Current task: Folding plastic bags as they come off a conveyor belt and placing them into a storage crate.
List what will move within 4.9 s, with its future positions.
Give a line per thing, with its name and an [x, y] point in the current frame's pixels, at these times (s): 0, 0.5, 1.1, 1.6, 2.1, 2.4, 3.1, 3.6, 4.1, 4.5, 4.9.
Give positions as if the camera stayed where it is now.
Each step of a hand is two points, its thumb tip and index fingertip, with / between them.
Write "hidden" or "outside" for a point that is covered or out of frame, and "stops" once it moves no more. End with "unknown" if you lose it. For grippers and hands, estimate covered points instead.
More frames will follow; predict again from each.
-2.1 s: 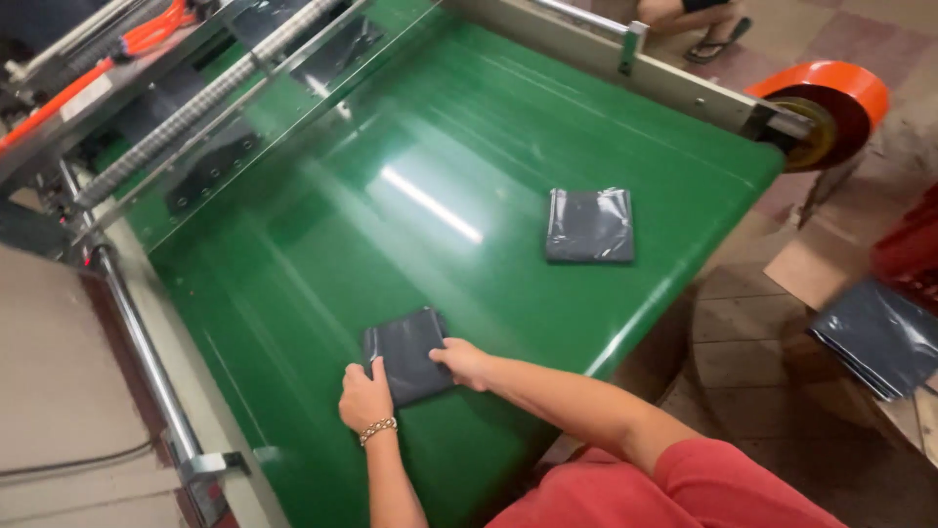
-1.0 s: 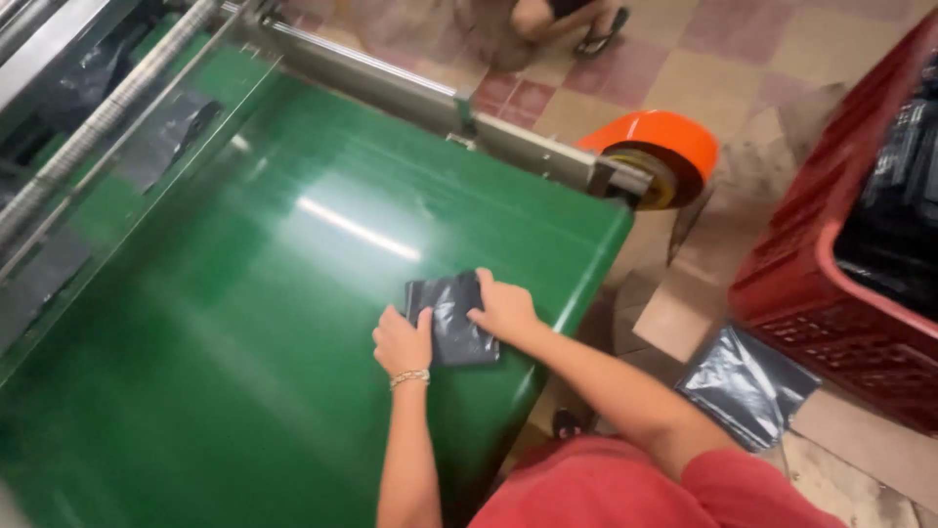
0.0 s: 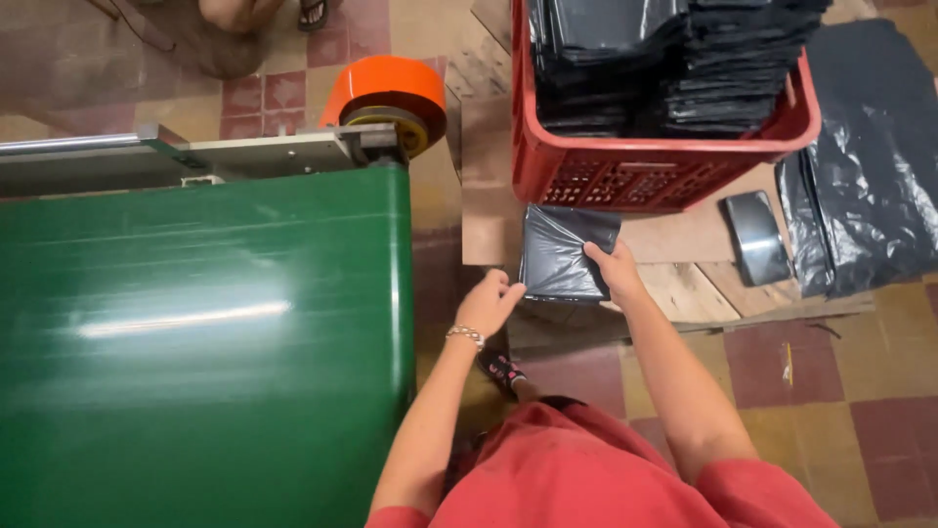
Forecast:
black plastic bag: [567, 254] [565, 245] [539, 264] [539, 264] [539, 264] [539, 264] [539, 264] hidden hidden hidden hidden
black plastic bag: hidden hidden hidden outside outside outside [180, 422] [202, 404] [218, 375] [187, 391] [185, 420]
left hand: [524, 285]/[507, 284] [529, 280]/[521, 282] [505, 337]/[495, 335] [413, 470]/[410, 469] outside outside [363, 453]/[364, 460] [141, 500]/[141, 497] [113, 466]/[105, 474] [110, 464]/[139, 442] [148, 526]/[177, 464]
right hand: [579, 243]/[586, 240] [577, 240]/[586, 233] [521, 270]/[518, 226] [515, 251]/[518, 221] [346, 394]/[330, 367] [305, 314]/[300, 284] [344, 294]/[348, 268] [163, 276]/[202, 298] [152, 323]/[116, 296] [138, 329]/[122, 323] [222, 325]/[206, 336]

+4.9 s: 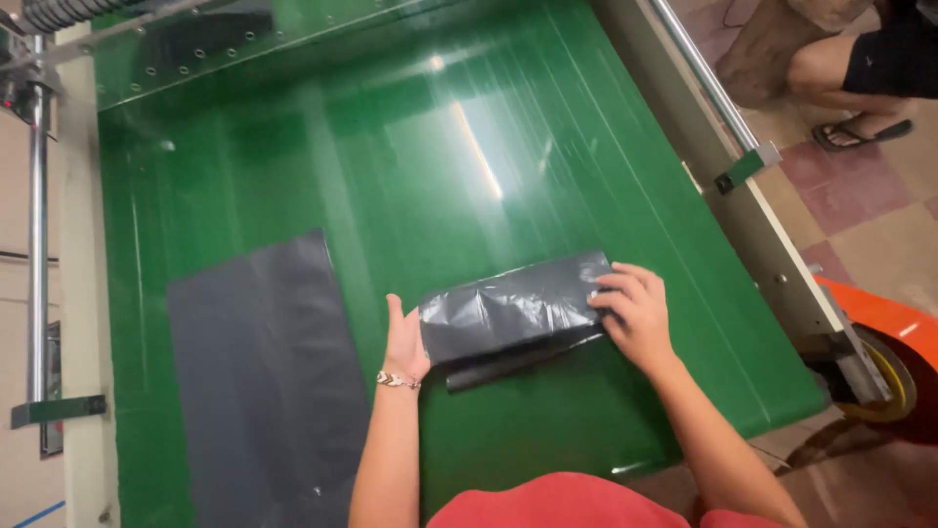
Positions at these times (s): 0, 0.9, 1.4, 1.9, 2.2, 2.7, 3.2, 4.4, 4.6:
black plastic bag: [513, 315] [516, 330] [554, 348] [576, 332] [558, 338] stops
black plastic bag: [267, 389] [267, 389] [267, 389] [267, 389] [253, 441] [222, 454] [208, 483] [270, 325] [269, 326]
left hand: [395, 292]/[446, 290] [490, 391]/[457, 334] [523, 351]/[526, 360] [538, 330]/[523, 316] [384, 438]/[344, 412] outside outside [183, 334]/[180, 339] [190, 338]/[174, 333]
right hand: [602, 304]/[591, 300] [561, 302]/[579, 255] [563, 395]/[559, 397] [609, 369]/[608, 353] [506, 457]/[500, 433] outside/[343, 490] outside [313, 254]/[308, 222] [317, 258]/[326, 227]

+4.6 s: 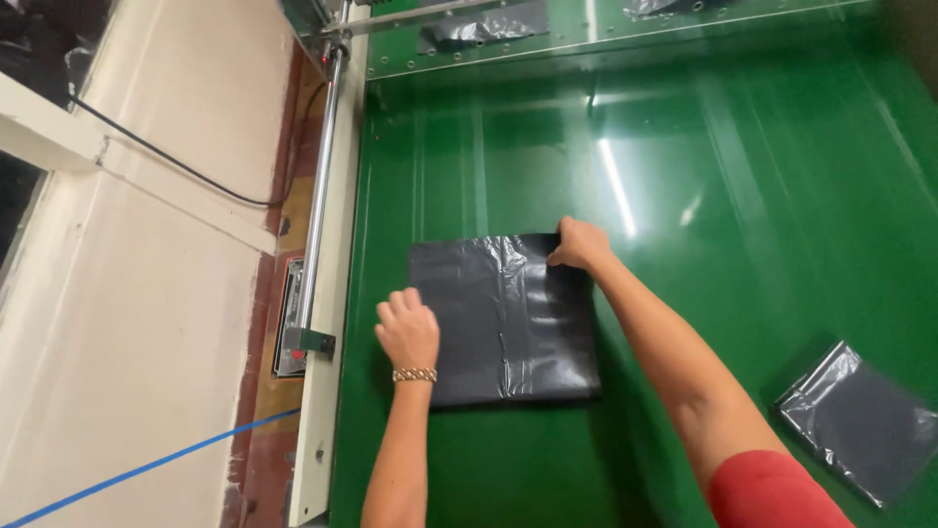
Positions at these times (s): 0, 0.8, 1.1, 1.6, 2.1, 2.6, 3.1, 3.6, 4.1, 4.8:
black plastic bag: [862, 425] [862, 425] [862, 425] [862, 425] [862, 425] [862, 425] [861, 422] [853, 430] outside outside
black plastic bag: [503, 320] [495, 362] [494, 361] [518, 422] [534, 382] [605, 406] [840, 403] [825, 409] outside outside
left hand: [430, 311]/[420, 302] [404, 352]/[391, 335] [439, 418]/[433, 404] [499, 420]/[507, 444] [508, 376]/[489, 376] [604, 413]/[596, 400] [835, 374]/[802, 361] [832, 390]/[819, 368] outside outside
right hand: [548, 263]/[560, 235] [579, 392]/[564, 384] [553, 416]/[533, 385] [526, 492]/[509, 479] [561, 400]/[557, 398] [644, 449]/[672, 420] [903, 446]/outside [875, 445]/outside outside outside

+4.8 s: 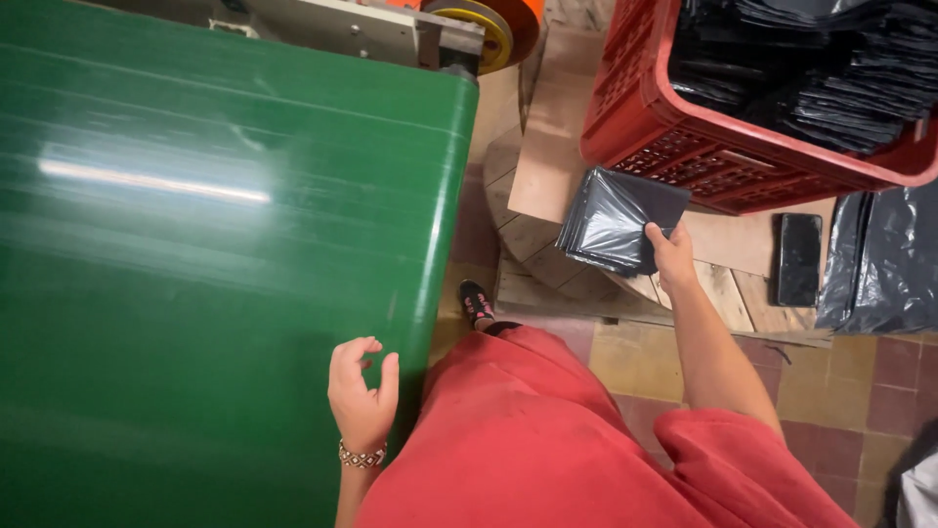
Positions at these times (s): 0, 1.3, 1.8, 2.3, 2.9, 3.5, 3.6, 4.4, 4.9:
black plastic bag: [626, 220] hidden hidden hidden hidden hidden hidden hidden [588, 248]
right hand: [649, 223]/[655, 211] [305, 431]/[292, 415] [313, 450]/[286, 420] [334, 447]/[296, 429] [336, 434]/[320, 433] [349, 327]/[341, 322] [354, 320]/[345, 314] [357, 293]/[347, 287] [345, 246]/[337, 226]

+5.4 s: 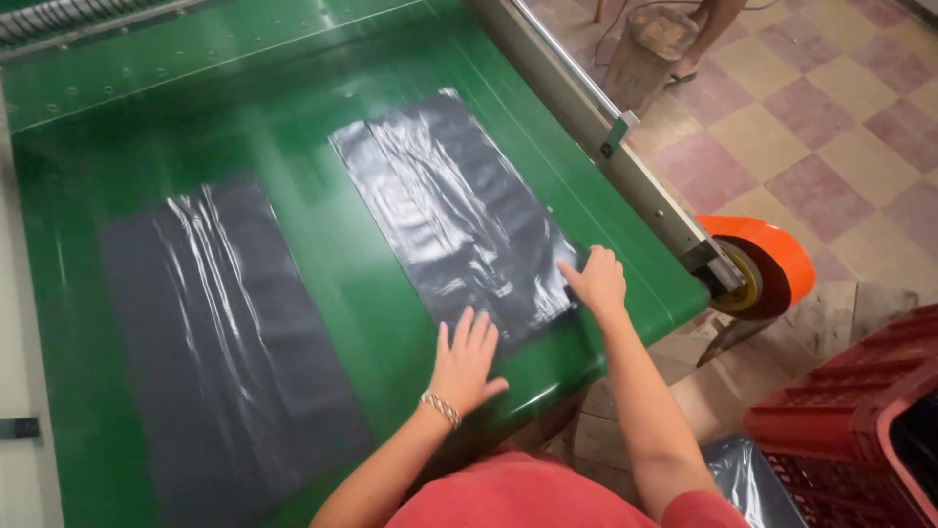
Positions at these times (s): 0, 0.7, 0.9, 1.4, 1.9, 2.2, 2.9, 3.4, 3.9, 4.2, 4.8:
black plastic bag: [454, 220] [485, 269] [487, 264] [479, 300] [478, 296] [470, 295] [474, 315] [492, 317] [487, 320] [493, 325] [510, 314]
left hand: [504, 386]/[494, 327] [528, 420]/[511, 394] [515, 393]/[507, 395] [412, 305]/[405, 296] [404, 276]/[392, 278] [468, 278]/[442, 261] [388, 313]/[422, 307] [461, 331]/[446, 315] [458, 381]/[424, 336] [489, 397]/[479, 401] [477, 312]/[458, 322]
right hand: [558, 264]/[592, 252] [591, 294]/[591, 284] [590, 287]/[605, 255] [591, 216]/[545, 252] [492, 223]/[496, 188] [478, 233]/[480, 200] [550, 296]/[535, 287] [509, 324]/[494, 293] [534, 298]/[544, 256] [493, 394]/[476, 364] [537, 325]/[538, 328]

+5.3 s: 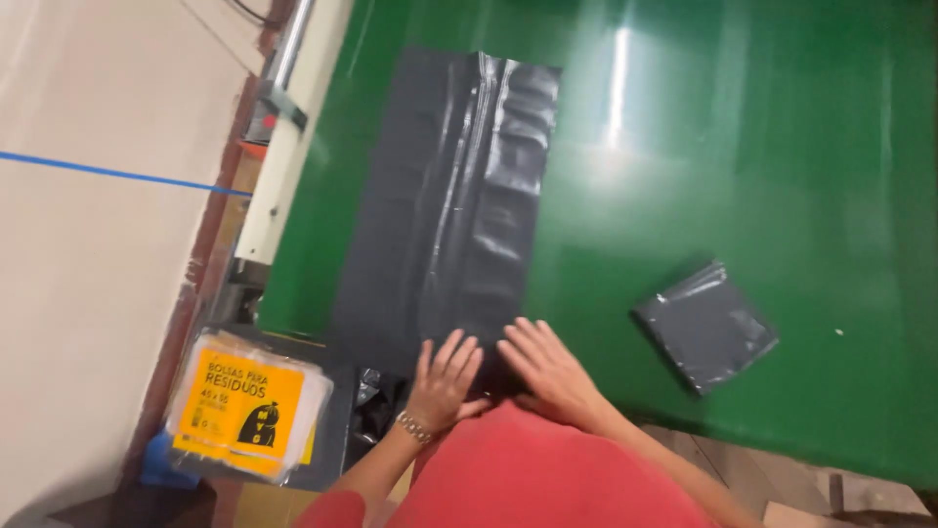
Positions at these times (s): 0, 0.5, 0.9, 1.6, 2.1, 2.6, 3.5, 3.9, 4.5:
black plastic bag: [451, 220] [466, 226] [475, 168] [490, 175] [485, 175] [476, 195] [467, 191] [478, 238] [485, 205]
left hand: [495, 397]/[479, 353] [326, 339]/[341, 331] [374, 123]/[368, 116] [421, 72]/[402, 38] [382, 66]/[429, 103] [402, 142]/[382, 111] [404, 216]/[395, 215] [451, 186]/[452, 223] [476, 190]/[455, 178]
right hand: [517, 400]/[501, 344] [453, 387]/[461, 351] [508, 230]/[514, 202] [539, 90]/[570, 58] [517, 96]/[525, 65] [482, 191]/[487, 176] [426, 238]/[422, 185] [477, 285]/[452, 256] [498, 219]/[493, 222]

